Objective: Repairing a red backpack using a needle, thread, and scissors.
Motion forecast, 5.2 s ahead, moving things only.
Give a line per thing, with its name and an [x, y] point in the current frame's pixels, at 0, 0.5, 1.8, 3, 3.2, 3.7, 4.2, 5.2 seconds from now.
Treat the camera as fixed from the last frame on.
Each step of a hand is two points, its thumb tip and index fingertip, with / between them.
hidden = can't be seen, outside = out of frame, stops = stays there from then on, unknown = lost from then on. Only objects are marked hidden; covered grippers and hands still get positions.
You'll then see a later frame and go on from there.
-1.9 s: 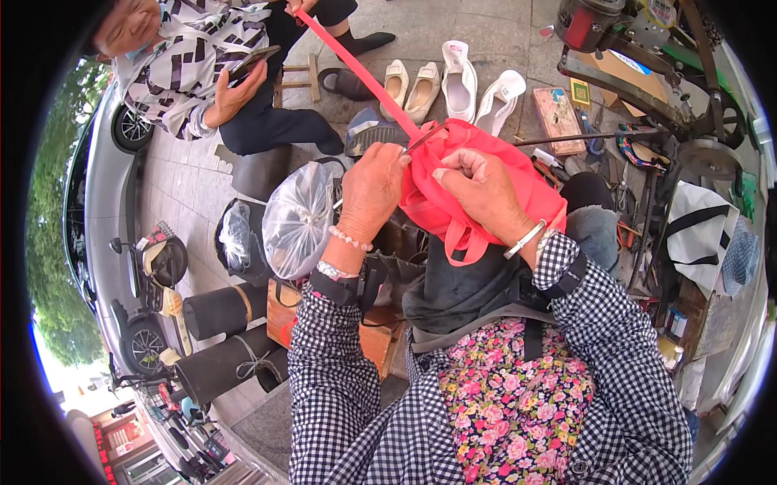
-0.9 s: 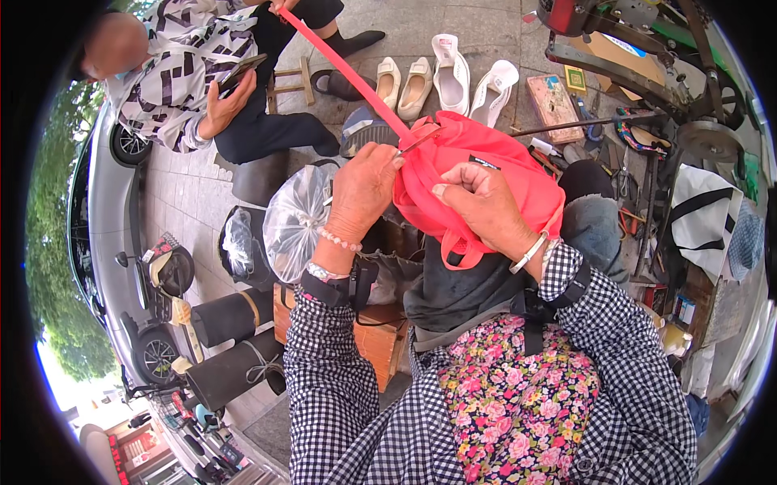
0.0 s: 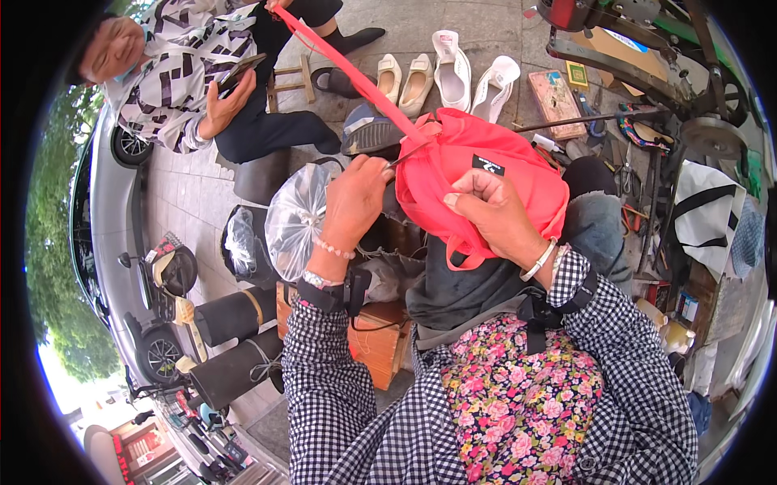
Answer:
thin metal knife: [387, 167] [388, 157] [382, 160] [378, 164] [359, 172] [378, 158] [377, 158] [383, 152]
left hand: [387, 173]/[385, 166] [412, 150]/[405, 143] [379, 166]/[374, 165] [376, 172]/[372, 168] [364, 176]/[364, 171] [378, 162]/[376, 157] stops
right hand: [448, 197]/[449, 197] [441, 127]/[452, 148] [407, 165]/[407, 175] [415, 176]/[414, 183] [418, 183]/[419, 190] [417, 185]/[421, 191] unknown

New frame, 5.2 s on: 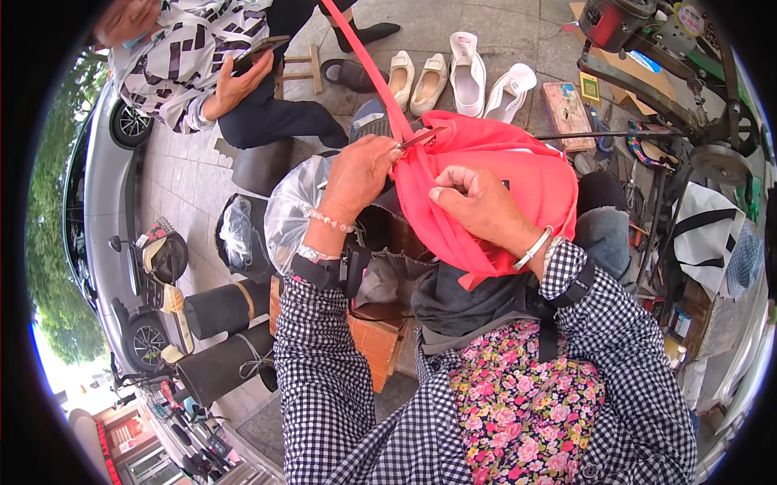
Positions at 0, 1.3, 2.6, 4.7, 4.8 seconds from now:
thin metal knife: [399, 148] [374, 148] [410, 156] [385, 155] [380, 156]
left hand: [394, 153]/[392, 149] [395, 156]/[379, 142] [406, 159]/[405, 159] [386, 160]/[383, 151] [383, 162]/[381, 153]
right hand: [436, 192]/[438, 198] [420, 162]/[425, 162] [435, 160]/[437, 166] [439, 199]/[441, 198] [437, 200]/[437, 195]

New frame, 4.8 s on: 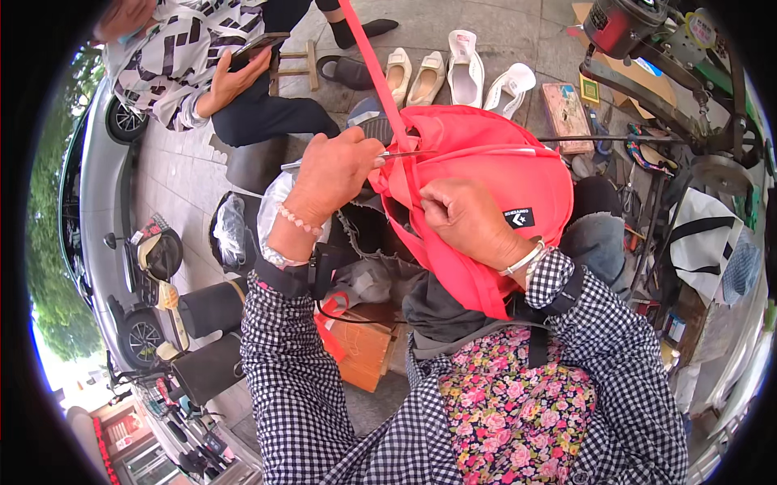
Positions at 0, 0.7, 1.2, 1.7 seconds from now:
red backpack: [476, 194] [475, 198] [438, 194] [436, 193]
thin metal knife: [374, 156] [342, 149] [317, 191] [319, 153]
left hand: [377, 162]/[375, 153] [381, 153]/[375, 150] [344, 180]/[343, 148] [358, 144]/[351, 140]
right hand: [431, 203]/[431, 198] [425, 204]/[427, 201] [425, 193]/[423, 185] [395, 162]/[396, 166]

